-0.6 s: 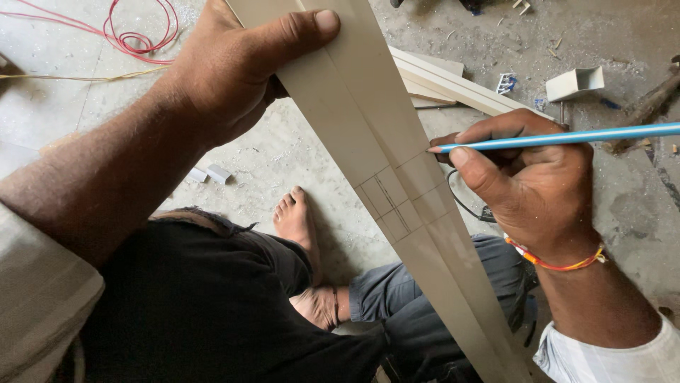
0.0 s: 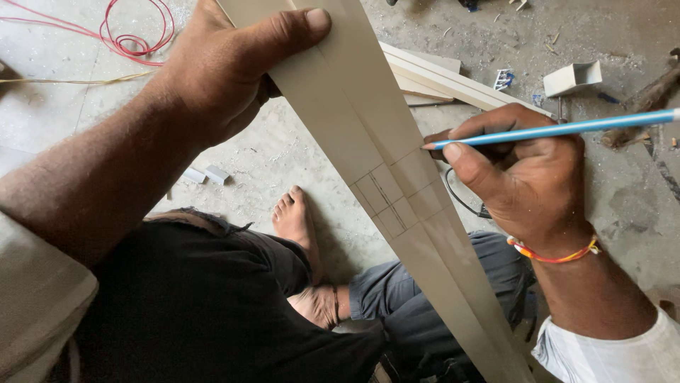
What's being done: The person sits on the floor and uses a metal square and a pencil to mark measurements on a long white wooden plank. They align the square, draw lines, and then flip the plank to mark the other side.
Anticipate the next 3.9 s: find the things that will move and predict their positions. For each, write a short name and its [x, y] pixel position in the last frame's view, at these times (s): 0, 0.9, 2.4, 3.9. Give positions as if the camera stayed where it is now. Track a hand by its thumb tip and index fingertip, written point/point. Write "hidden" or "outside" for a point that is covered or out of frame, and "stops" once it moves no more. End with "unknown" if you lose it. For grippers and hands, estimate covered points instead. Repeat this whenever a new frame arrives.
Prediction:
blue pencil: [558, 130] [570, 148] [570, 170] [521, 119]
left hand: [311, 25]/[324, 15] [325, 33]/[335, 23] [315, 24]/[326, 26] [312, 27]/[327, 24]
right hand: [454, 154]/[459, 147] [469, 175]/[471, 167] [491, 197]/[489, 183] [465, 144]/[458, 135]

